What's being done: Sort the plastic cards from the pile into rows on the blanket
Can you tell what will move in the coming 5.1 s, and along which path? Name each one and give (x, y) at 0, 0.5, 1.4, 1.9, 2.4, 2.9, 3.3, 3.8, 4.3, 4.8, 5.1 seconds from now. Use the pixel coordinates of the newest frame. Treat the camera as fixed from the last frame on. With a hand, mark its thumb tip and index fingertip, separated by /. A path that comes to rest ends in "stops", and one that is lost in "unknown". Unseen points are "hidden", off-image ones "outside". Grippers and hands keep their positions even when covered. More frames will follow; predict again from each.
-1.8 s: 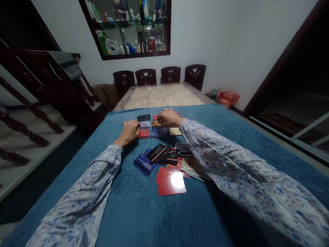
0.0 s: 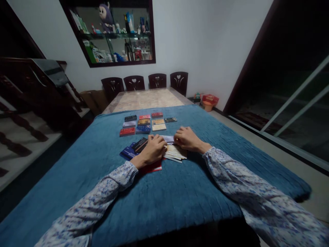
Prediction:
black card with gold back: (176, 151) (174, 150) (175, 150) (175, 150) (174, 147) (173, 145) (173, 145) (173, 143) stops
left hand: (166, 147)/(166, 148) (170, 156)/(171, 152) (171, 156)/(171, 157) (173, 157)/(171, 157) (167, 150)/(168, 152) (162, 147)/(169, 142) (164, 150)/(170, 143) (162, 148)/(167, 139) stops
right hand: (176, 140)/(175, 142) (176, 153)/(177, 150) (180, 155)/(177, 152) (180, 156)/(177, 151) (183, 147)/(178, 147) (183, 145)/(178, 139) (183, 146)/(176, 138) (181, 148)/(176, 137) (181, 148)/(177, 135) (182, 149)/(177, 139) (181, 146)/(178, 137)

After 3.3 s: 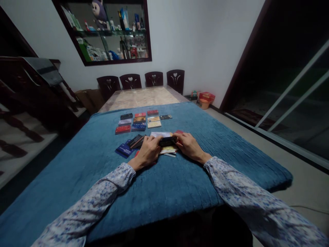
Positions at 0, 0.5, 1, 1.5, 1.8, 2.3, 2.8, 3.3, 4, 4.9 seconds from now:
black card with gold back: (168, 141) (167, 139) (167, 139) (167, 139) (168, 137) (168, 133) (169, 126) (169, 122) (167, 117) (166, 117)
left hand: (159, 146)/(164, 139) (157, 145)/(162, 136) (158, 146)/(161, 134) (159, 147)/(162, 136) (159, 145)/(162, 135) (160, 139)/(163, 131) (161, 132)/(164, 127) (162, 128)/(163, 122) (160, 123)/(161, 120) (160, 121)/(161, 120)
right hand: (177, 143)/(170, 135) (175, 144)/(170, 134) (175, 144)/(171, 132) (176, 145)/(172, 135) (175, 143)/(172, 134) (175, 137)/(172, 130) (176, 131)/(173, 125) (174, 126)/(173, 122) (172, 120)/(170, 118) (171, 120)/(170, 118)

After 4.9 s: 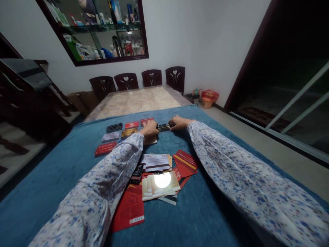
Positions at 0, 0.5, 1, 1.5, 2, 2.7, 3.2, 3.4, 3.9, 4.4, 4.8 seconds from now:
red card with gold stripe: (186, 163) (186, 163) (186, 163) (186, 163) (186, 163) (186, 163) (188, 163) (188, 164) (188, 163) (188, 159) (188, 156)
left hand: (156, 133)/(158, 130) (157, 133)/(157, 130) (156, 133)/(157, 130) (160, 134)/(162, 131) (165, 147)/(169, 141) (176, 163)/(181, 158) (178, 168)/(182, 165) (178, 171)/(183, 168) (177, 172)/(181, 170) (179, 162)/(178, 167) (177, 155)/(183, 157)
right hand: (171, 130)/(169, 127) (171, 131)/(168, 128) (171, 130)/(168, 127) (174, 130)/(171, 126) (181, 135)/(179, 136) (189, 157)/(187, 154) (193, 164)/(189, 161) (192, 173)/(189, 161) (194, 176)/(191, 165) (196, 163)/(193, 163) (196, 152)/(191, 152)

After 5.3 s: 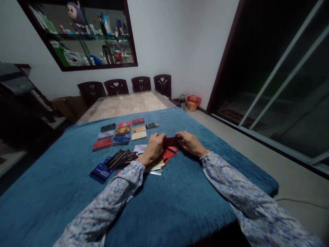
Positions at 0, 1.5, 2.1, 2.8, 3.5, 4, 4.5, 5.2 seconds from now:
red card with gold stripe: (171, 141) (170, 139) (169, 140) (161, 139) (148, 131) (141, 125) (139, 122) (138, 122)
left hand: (160, 143)/(166, 140) (161, 146)/(163, 136) (159, 147)/(162, 141) (154, 146)/(155, 140) (141, 138)/(143, 131) (136, 131)/(138, 126) (134, 127)/(135, 124) (133, 127)/(135, 125)
right hand: (179, 141)/(174, 138) (177, 143)/(172, 132) (176, 145)/(172, 136) (169, 143)/(166, 137) (155, 134)/(154, 130) (148, 128)/(148, 125) (144, 124)/(145, 122) (144, 124)/(143, 122)

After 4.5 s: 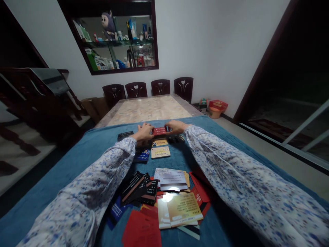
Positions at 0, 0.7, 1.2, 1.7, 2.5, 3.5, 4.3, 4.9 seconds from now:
left hand: (153, 136)/(154, 132) (151, 135)/(153, 133) (152, 136)/(153, 134) (152, 135)/(153, 134) (152, 134)/(152, 131) (150, 142)/(151, 143) (155, 168)/(159, 168) (165, 184)/(167, 180)

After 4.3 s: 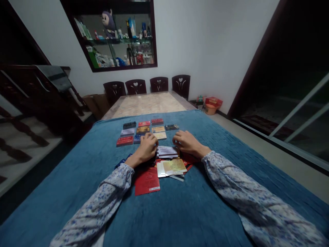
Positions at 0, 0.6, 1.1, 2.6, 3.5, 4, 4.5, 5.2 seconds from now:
lavender card with magnetic stripe: (167, 151) (168, 150) (168, 150) (167, 149) (169, 147) stops
left hand: (155, 146)/(158, 147) (163, 156)/(164, 154) (163, 158)/(164, 156) (157, 148)/(166, 144) (158, 152)/(165, 143) (158, 152)/(165, 141) stops
right hand: (175, 143)/(173, 143) (174, 156)/(172, 150) (173, 158)/(172, 152) (177, 147)/(172, 145) (177, 149)/(172, 143) stops

